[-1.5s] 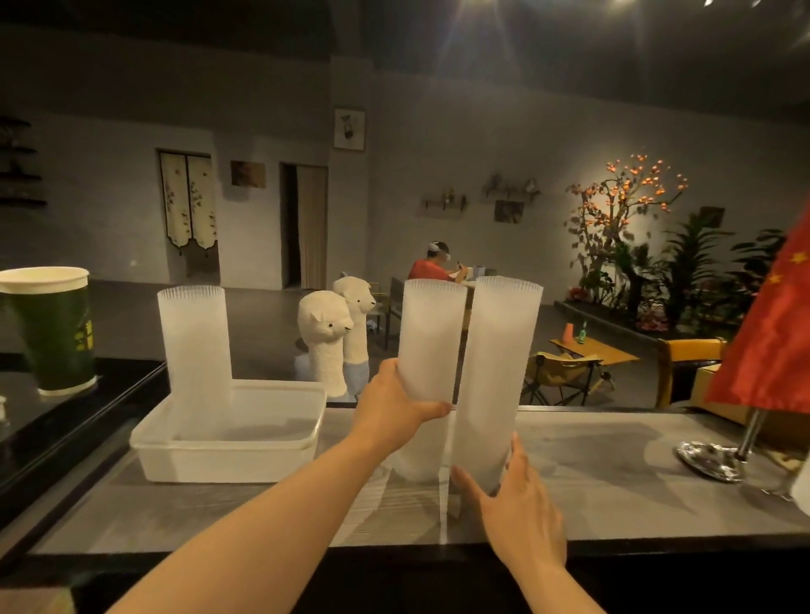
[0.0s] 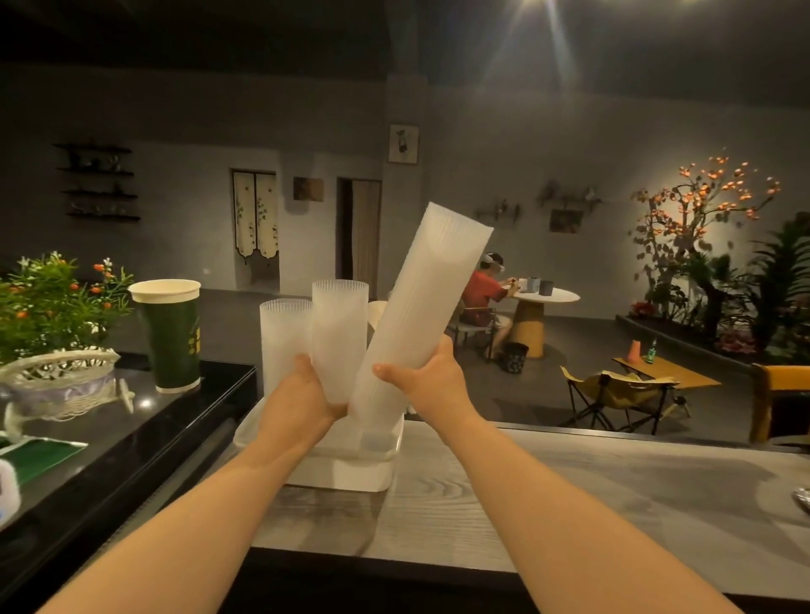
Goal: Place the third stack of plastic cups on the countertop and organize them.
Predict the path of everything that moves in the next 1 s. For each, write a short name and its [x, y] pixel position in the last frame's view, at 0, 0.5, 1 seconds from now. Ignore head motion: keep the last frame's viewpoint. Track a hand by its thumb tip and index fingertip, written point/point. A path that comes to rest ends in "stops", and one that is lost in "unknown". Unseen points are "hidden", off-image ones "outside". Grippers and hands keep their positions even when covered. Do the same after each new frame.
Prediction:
stack of translucent plastic cups: [418, 317] [400, 336] [371, 364]
left hand: [354, 403]/[316, 370] [339, 412]/[312, 392] [336, 412]/[312, 395]
right hand: [377, 365]/[424, 333] [364, 391]/[406, 358] [347, 429]/[384, 383]

